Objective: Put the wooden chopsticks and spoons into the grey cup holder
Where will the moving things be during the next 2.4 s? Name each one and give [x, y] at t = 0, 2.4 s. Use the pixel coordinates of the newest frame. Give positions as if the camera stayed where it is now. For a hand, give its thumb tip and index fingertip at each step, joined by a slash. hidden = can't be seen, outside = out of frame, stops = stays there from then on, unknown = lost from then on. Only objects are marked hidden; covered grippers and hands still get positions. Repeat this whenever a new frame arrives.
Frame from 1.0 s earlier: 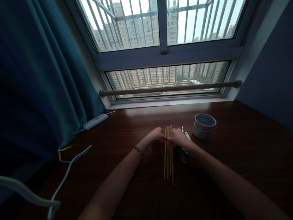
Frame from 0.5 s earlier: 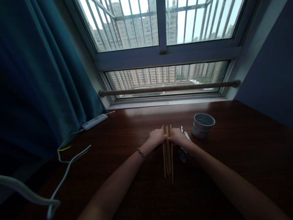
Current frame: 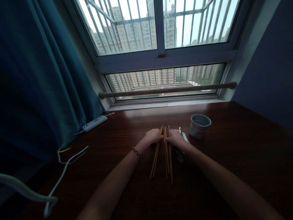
pair of wooden chopsticks: [156, 153] [190, 110]
pair of wooden chopsticks: [170, 155] [177, 143]
left hand: [163, 136]/[159, 137] [158, 99]/[158, 103]
right hand: [167, 139]/[169, 137] [173, 128]/[174, 130]

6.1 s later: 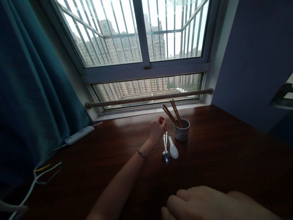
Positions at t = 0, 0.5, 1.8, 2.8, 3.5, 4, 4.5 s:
white ceramic spoon: [173, 149] hidden [179, 122] hidden hidden hidden hidden
left hand: [166, 120]/[165, 121] [162, 139]/[161, 141] [162, 140]/[162, 144] [163, 141]/[162, 144] [164, 137]/[161, 139] [165, 138]/[162, 141] [166, 139]/[163, 141]

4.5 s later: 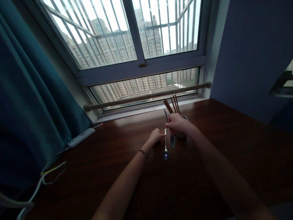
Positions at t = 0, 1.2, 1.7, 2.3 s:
small metal spoon: [166, 145] [157, 122] [165, 101] [172, 114]
left hand: [166, 136]/[163, 138] [154, 115]/[153, 115] [162, 97]/[162, 98] [171, 110]/[172, 112]

